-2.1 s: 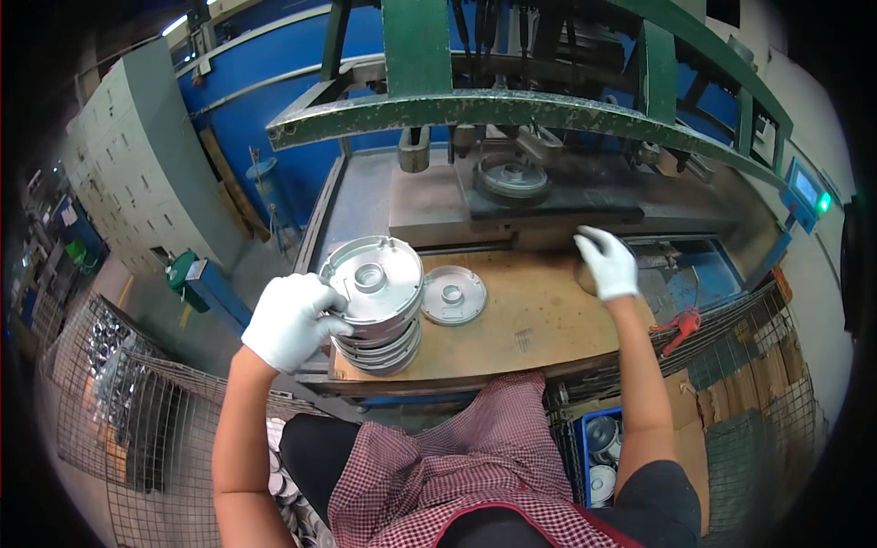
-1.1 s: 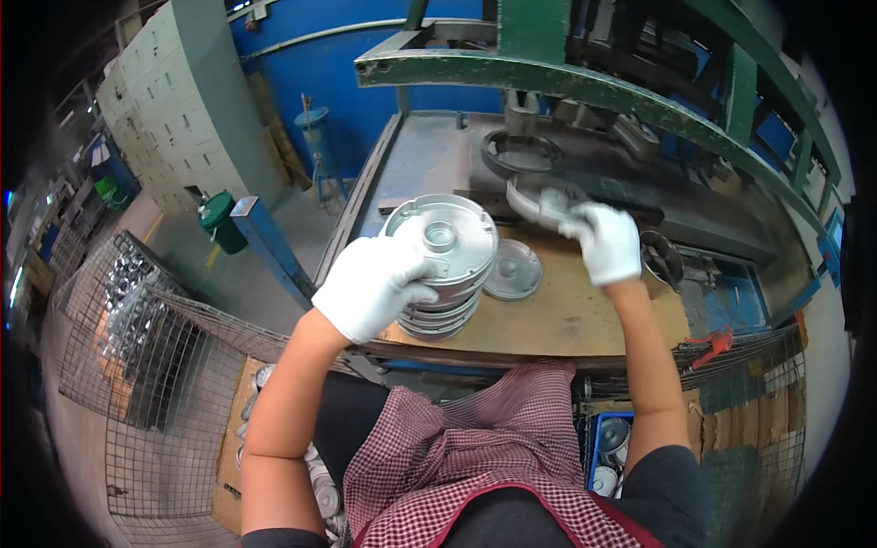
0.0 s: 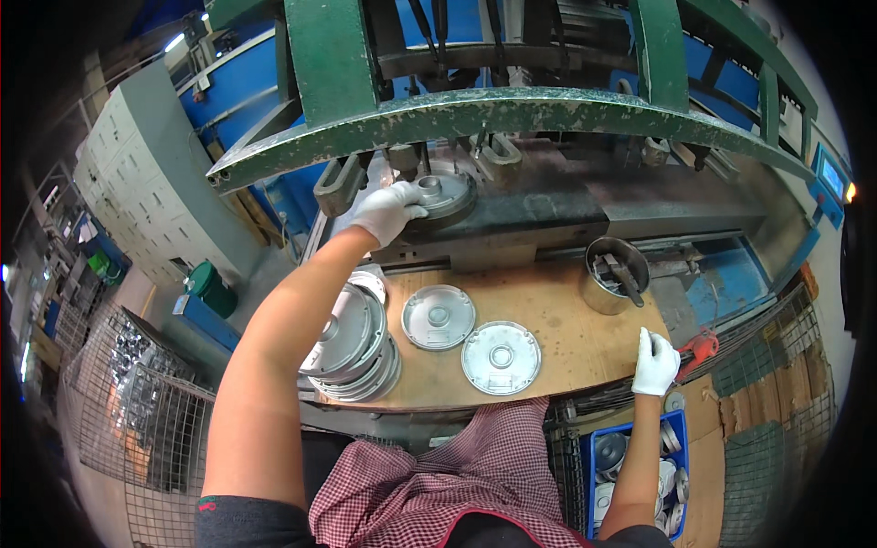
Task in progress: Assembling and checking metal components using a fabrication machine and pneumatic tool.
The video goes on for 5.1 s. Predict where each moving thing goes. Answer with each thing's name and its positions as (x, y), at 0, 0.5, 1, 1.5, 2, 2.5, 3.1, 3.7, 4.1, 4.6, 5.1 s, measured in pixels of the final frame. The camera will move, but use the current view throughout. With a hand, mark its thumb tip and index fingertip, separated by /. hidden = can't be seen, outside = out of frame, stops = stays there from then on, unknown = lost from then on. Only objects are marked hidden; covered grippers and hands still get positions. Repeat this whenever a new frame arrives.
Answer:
round aluminum cover: (500, 358) (500, 358) (500, 358) (503, 351) (503, 351) (503, 350) (510, 399) (528, 423) (509, 361) (500, 358) (500, 359)
red air blow gun: (699, 349) (699, 349) (705, 353) (597, 376) (523, 363) (588, 399) (699, 344) (695, 350) (708, 343) (616, 377) (560, 401)
left hand: (423, 215)/(423, 206) (434, 210)/(427, 202) (470, 378)/(472, 347) (491, 396)/(475, 367) (493, 395)/(474, 371) (492, 393)/(472, 367) (476, 459)/(465, 410) (477, 487)/(473, 428) (488, 409)/(473, 377) (484, 399)/(468, 374) (485, 400)/(470, 375)
right hand: (644, 333)/(649, 338) (646, 332)/(649, 337) (691, 344)/(709, 342) (587, 385)/(601, 372) (521, 373)/(547, 362) (584, 411)/(610, 397) (689, 345)/(703, 358) (639, 383)/(649, 397) (711, 336)/(722, 341) (600, 384)/(605, 377) (551, 413)/(583, 406)

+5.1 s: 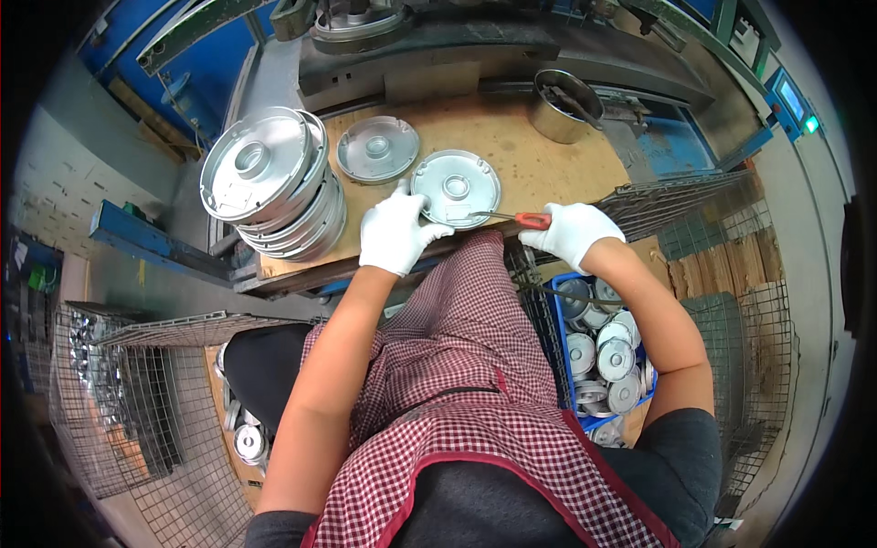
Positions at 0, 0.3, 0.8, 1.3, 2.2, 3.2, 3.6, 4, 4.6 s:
round aluminum cover: (455, 189) (456, 189) (456, 186) (455, 188) (453, 191) (456, 192) (455, 191) (466, 253) (479, 321)
red air blow gun: (534, 221) (558, 182) (568, 224) (679, 155) (668, 183) stops
small oil brush: (574, 107) (574, 107) (574, 107) (574, 107) (583, 99) outside (603, 89) (584, 109) (584, 109)
left hand: (447, 235)/(424, 210) (446, 234)/(423, 209) (443, 232)/(424, 208) (442, 236)/(423, 213) (441, 237)/(419, 212) (450, 242)/(424, 211) (443, 242)/(422, 215) (446, 327)/(421, 273) (443, 401)/(418, 340)
right hand: (525, 235)/(555, 231) (544, 194)/(568, 191) (554, 241)/(580, 235) (662, 149)/(670, 149) (590, 97)/(597, 100) outside (620, 93)/(624, 97) (568, 195)/(566, 189) (572, 309)/(500, 304)

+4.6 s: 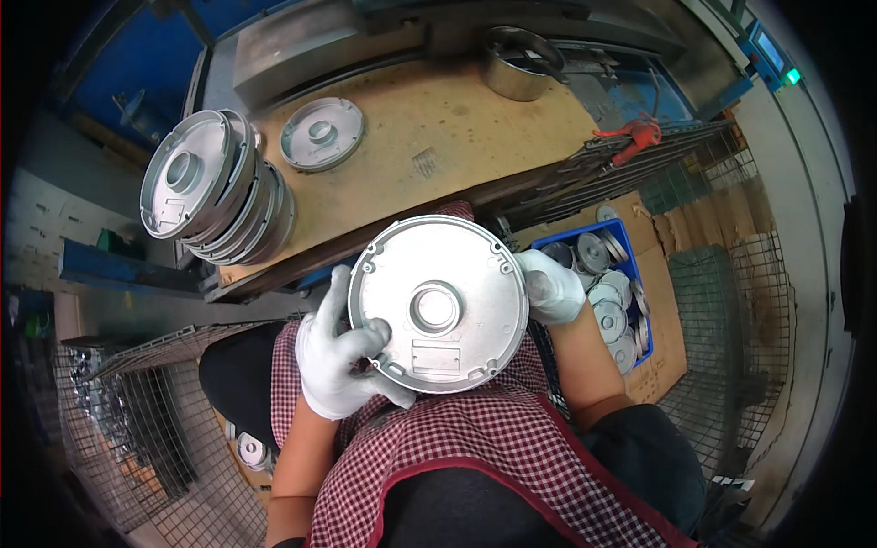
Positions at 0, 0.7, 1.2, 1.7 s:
round aluminum cover: (437, 304) (617, 394) hidden hidden
left hand: (413, 393)/(374, 332) (431, 343)/(409, 283) (415, 340)/(402, 298) (195, 221)/(184, 201)
right hand: (538, 283)/(463, 282) (612, 357)/(603, 354) (547, 267)/(552, 272) (573, 104)/(580, 114)

